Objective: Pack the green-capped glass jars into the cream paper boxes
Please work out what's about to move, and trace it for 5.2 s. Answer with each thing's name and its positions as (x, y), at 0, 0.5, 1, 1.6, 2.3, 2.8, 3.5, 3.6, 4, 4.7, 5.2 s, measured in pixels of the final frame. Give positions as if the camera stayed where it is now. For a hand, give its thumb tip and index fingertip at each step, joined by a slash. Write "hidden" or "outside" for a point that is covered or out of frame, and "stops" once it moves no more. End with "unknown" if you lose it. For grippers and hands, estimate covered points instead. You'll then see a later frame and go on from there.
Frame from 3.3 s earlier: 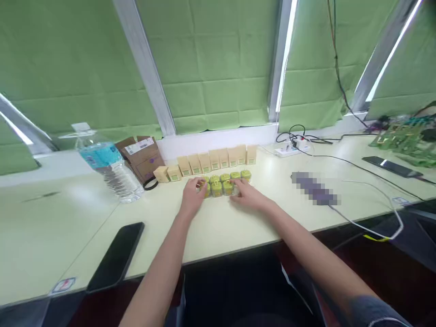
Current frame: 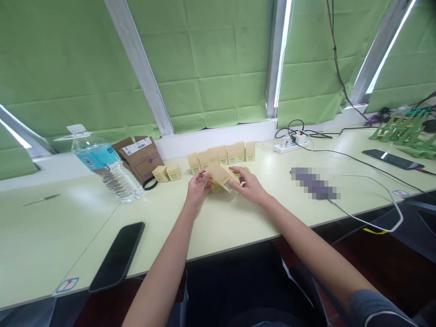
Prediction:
cream paper box with green label: (221, 177) (220, 176) (213, 175) (213, 178) (231, 194) (230, 188) (229, 190) (229, 190) (227, 189) stops
green-capped glass jar: hidden hidden (228, 185) (232, 186) (236, 167) (233, 171) (233, 176) (233, 176) (232, 178) (231, 182) hidden
left hand: (209, 174)/(210, 170) (220, 179)/(220, 174) (207, 174)/(213, 181) (207, 175)/(216, 173) (226, 195)/(229, 182) (229, 197)/(225, 179) (230, 197)/(224, 182) (230, 197)/(223, 182) stops
right hand: (229, 182)/(229, 170) (229, 184)/(227, 171) (229, 190)/(227, 181) (229, 192)/(232, 183) (237, 172)/(243, 167) (237, 177)/(243, 169) (234, 182)/(240, 173) (234, 184)/(239, 173) (232, 185)/(234, 176) (229, 193)/(232, 180) (230, 186)/(231, 186)

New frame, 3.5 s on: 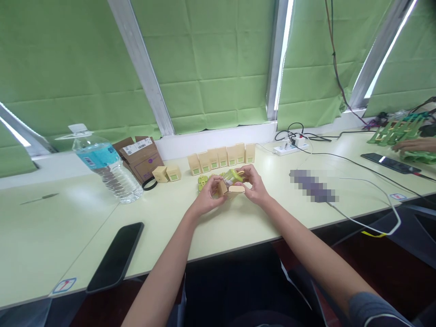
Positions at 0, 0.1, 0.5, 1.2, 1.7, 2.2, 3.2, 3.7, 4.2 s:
cream paper box with green label: (230, 191) (230, 191) (227, 191) (228, 191) (226, 189) (223, 183) (222, 188) stops
left hand: (230, 198)/(225, 183) (230, 198)/(223, 183) (229, 197)/(223, 181) (229, 196)/(223, 180) (229, 195)/(222, 180) (222, 186)/(215, 172) (219, 182)/(217, 177) (221, 182)/(218, 183) (221, 181)/(219, 183)
right hand: (234, 184)/(240, 174) (234, 185)/(239, 175) (233, 186)/(234, 177) (229, 194)/(232, 181) (231, 188)/(231, 187) (235, 181)/(232, 175) (228, 197)/(225, 187) (227, 198)/(225, 178) (227, 199)/(224, 180)

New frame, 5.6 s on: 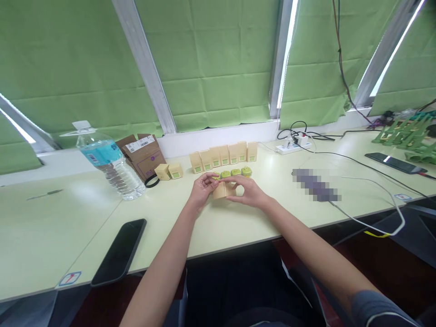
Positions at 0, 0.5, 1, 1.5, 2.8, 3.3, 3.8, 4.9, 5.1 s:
cream paper box with green label: (223, 191) (223, 196) (226, 199) (214, 177) (186, 168) stops
left hand: (221, 182)/(217, 177) (223, 184)/(221, 177) (226, 183)/(225, 184) (213, 172)/(211, 166) (185, 172)/(187, 167) (186, 174)/(187, 172) (169, 173)/(169, 166) (168, 166)/(169, 161) (203, 169)/(204, 169)
right hand: (226, 199)/(221, 181) (227, 200)/(221, 185) (229, 200)/(227, 190) (236, 178)/(232, 175) (237, 179)/(234, 181) (237, 179)/(234, 182) (237, 180)/(233, 183) (235, 185)/(231, 186) (233, 195)/(227, 188)

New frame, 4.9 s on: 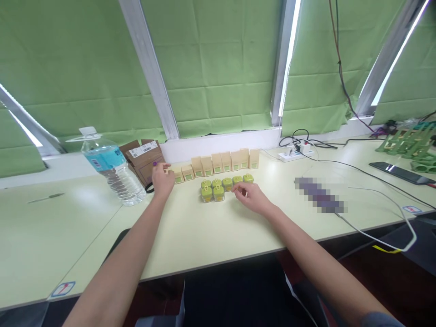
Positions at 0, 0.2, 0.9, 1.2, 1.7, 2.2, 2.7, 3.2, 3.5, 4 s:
green jar cap: (207, 192) (207, 192) (207, 191) (207, 192) (203, 189) (222, 196) (227, 195) stops
clear glass jar body: (208, 198) (208, 198) (208, 198) (207, 197) (208, 191) (231, 198) (238, 196) stops
left hand: (171, 173)/(171, 167) (205, 176)/(207, 176) (210, 193)/(207, 189) (211, 199)/(206, 190) (205, 187)/(198, 188) (226, 199)/(220, 193) (225, 195)/(221, 197) stops
right hand: (237, 193)/(233, 194) (235, 203)/(229, 195) (234, 205)/(229, 201) (235, 205)/(230, 203) (234, 204)/(231, 206) (227, 207)/(229, 199) (229, 198)/(234, 196) (228, 205)/(227, 191) (228, 203)/(226, 191) (227, 201)/(225, 188)

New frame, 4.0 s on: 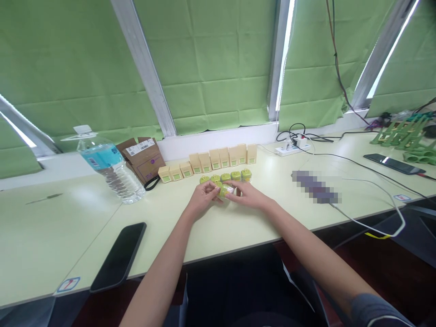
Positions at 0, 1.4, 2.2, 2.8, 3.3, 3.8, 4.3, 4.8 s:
green jar cap: (223, 191) (213, 184) (215, 186) (224, 191) (226, 188) (225, 189) (222, 192) (222, 192)
small white jar insert: (230, 190) (217, 183) (221, 186) (230, 193) stops
left hand: (223, 188)/(218, 192) (209, 179)/(205, 184) (214, 182)/(208, 186) (222, 188)/(216, 193) (219, 185)/(215, 185) (228, 194)/(226, 184) stops
right hand: (225, 196)/(222, 183) (231, 200)/(229, 190) (229, 197)/(229, 192) (226, 196)/(229, 192) (227, 192)/(233, 189) (227, 197)/(234, 191) (226, 199)/(231, 190) (226, 197)/(225, 189)

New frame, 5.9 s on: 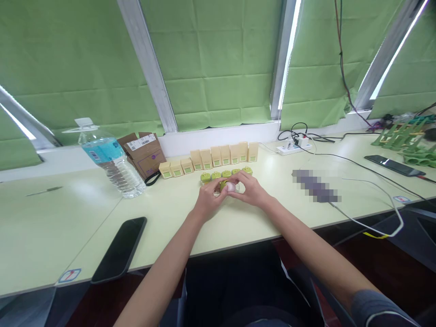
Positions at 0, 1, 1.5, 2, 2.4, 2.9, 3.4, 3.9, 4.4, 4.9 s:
small white jar insert: (230, 186) (229, 185) (229, 184) (228, 184) (230, 183) (230, 182) (236, 175) (245, 179) hidden hidden
left hand: (227, 188)/(228, 180) (229, 190)/(228, 180) (228, 190)/(225, 179) (229, 190)/(227, 178) (230, 192)/(227, 177) (228, 191)/(225, 177) (223, 186)/(217, 173) stops
right hand: (227, 193)/(228, 182) (235, 182)/(235, 184) (249, 170)/(247, 171) (228, 195)/(225, 181) (230, 188)/(226, 179) (231, 186)/(228, 179) (235, 180)/(233, 172) (246, 182)/(241, 176) (251, 185)/(249, 179) (250, 184)/(249, 178)

